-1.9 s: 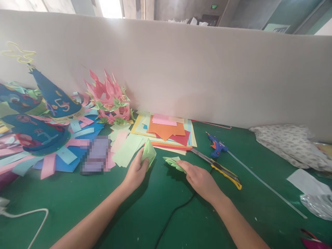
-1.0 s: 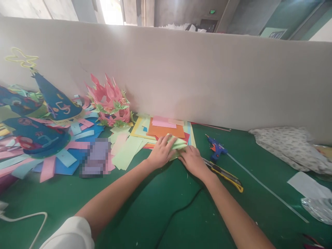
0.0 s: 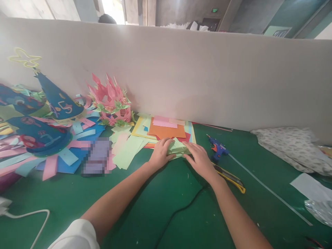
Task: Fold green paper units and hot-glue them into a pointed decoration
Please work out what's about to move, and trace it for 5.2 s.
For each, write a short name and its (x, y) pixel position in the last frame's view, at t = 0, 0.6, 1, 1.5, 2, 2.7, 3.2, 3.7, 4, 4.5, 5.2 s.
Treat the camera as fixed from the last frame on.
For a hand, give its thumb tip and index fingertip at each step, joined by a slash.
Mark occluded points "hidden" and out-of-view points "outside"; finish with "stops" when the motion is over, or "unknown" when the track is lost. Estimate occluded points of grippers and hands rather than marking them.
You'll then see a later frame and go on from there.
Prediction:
folded green paper unit: hidden hidden hidden (161, 172) (156, 178) (156, 177) (154, 174) (154, 174) (155, 175) (153, 174) (152, 175)
folded green paper unit: hidden hidden hidden (166, 162) (167, 172) (175, 173) (172, 177) (169, 180) (169, 185) (171, 182) (168, 181)
left hand: (175, 154)/(175, 142) (173, 154)/(168, 135) (169, 157)/(169, 140) (165, 179)/(163, 162) (154, 180)/(153, 178) (155, 185)/(150, 181) (155, 185)/(152, 171) (156, 185)/(155, 171) (156, 186)/(156, 172) (155, 184)/(153, 164) (154, 177)/(152, 168)
right hand: (185, 153)/(182, 142) (183, 153)/(181, 146) (179, 157)/(178, 146) (174, 167)/(170, 159) (173, 174)/(176, 177) (179, 174)/(183, 162) (171, 181)/(168, 174) (169, 183)/(165, 176) (166, 185)/(162, 184) (166, 180)/(166, 184) (167, 178)/(170, 183)

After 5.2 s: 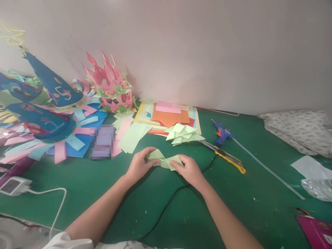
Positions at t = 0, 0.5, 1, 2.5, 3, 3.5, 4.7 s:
folded green paper unit: (156, 158) (156, 158) (155, 157) (158, 147) (158, 147) (157, 148) (155, 150)
left hand: (158, 160)/(156, 152) (158, 161)/(158, 152) (157, 158)/(156, 151) (165, 159)/(163, 164) (165, 158)/(163, 164) (165, 158)/(163, 165) (165, 164)/(165, 165)

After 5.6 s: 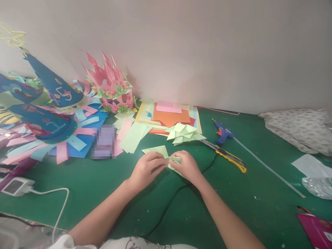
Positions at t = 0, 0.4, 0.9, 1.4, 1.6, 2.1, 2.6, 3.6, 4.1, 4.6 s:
yellow utility knife: (226, 155) (226, 155) (226, 155) (226, 155) (226, 155) (226, 155) (226, 155) (220, 150) (209, 127) (207, 127)
blue hot glue gun: (223, 133) (223, 133) (223, 133) (223, 133) (223, 133) (223, 133) (223, 133) (223, 133) (223, 133) (229, 130)
left hand: (165, 166)/(168, 166) (163, 159)/(165, 162) (165, 163)/(167, 161) (166, 164)/(166, 164) (165, 163)/(165, 165) (166, 163)/(165, 165) (164, 162)/(167, 157) (164, 162)/(165, 158) (163, 163)/(163, 160) (164, 163)/(162, 162)
right hand: (171, 160)/(171, 163) (170, 161)/(169, 153) (172, 168)/(167, 160) (175, 168)/(167, 162) (174, 169)/(167, 162) (174, 169)/(168, 162) (192, 157)/(185, 152) (225, 156)/(226, 153) (219, 129)/(223, 126) (221, 132)/(225, 143)

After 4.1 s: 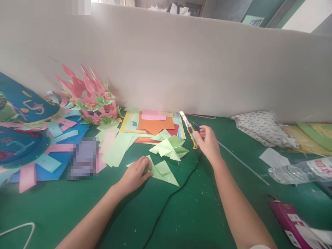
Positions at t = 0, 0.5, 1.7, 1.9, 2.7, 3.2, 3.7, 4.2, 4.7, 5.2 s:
blue hot glue gun: (200, 130) (206, 133) (179, 165) (175, 169) (172, 169) (170, 175) (177, 171) (192, 159) (199, 165) (184, 170)
right hand: (198, 133)/(202, 129) (201, 135)/(206, 145) (181, 174)/(178, 175) (177, 177)/(177, 179) (174, 177)/(173, 177) (174, 182)/(171, 179) (180, 179)/(179, 174) (196, 163)/(195, 163) (204, 169)/(205, 173) (189, 176)/(191, 178)

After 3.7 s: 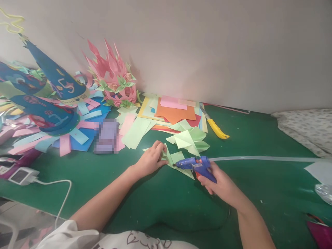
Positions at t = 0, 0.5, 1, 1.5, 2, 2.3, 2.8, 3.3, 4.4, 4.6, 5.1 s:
bunch of folded green paper units: (188, 137) (188, 137) (188, 137) (188, 137) (188, 137) (188, 137) (188, 137) (187, 136) (188, 127) stops
blue hot glue gun: (198, 165) (216, 155) (222, 163) (205, 165) (195, 166) (206, 167) (221, 163) stops
right hand: (198, 173)/(197, 168) (219, 161)/(216, 160) (226, 168)/(226, 172) (209, 172)/(210, 174) (197, 173)/(200, 168) (211, 175)/(212, 173) (228, 168)/(230, 171) (195, 146)/(189, 125) (178, 169)/(172, 159) stops

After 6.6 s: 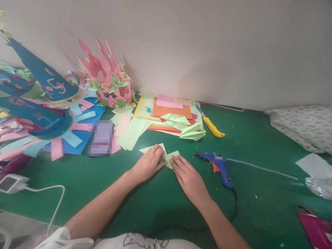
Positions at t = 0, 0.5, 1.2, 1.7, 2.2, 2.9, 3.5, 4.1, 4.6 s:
left hand: (165, 161)/(164, 159) (164, 161)/(164, 160) (166, 161)/(167, 159) (167, 161)/(167, 158) (168, 161)/(167, 158) (169, 159)/(168, 157) (169, 158)/(166, 150) (169, 159)/(165, 149) (166, 156)/(167, 146)
right hand: (176, 170)/(167, 160) (175, 170)/(167, 160) (176, 170)/(167, 161) (176, 170)/(168, 161) (176, 169)/(169, 162) (177, 174)/(169, 166) (178, 178)/(171, 167) stops

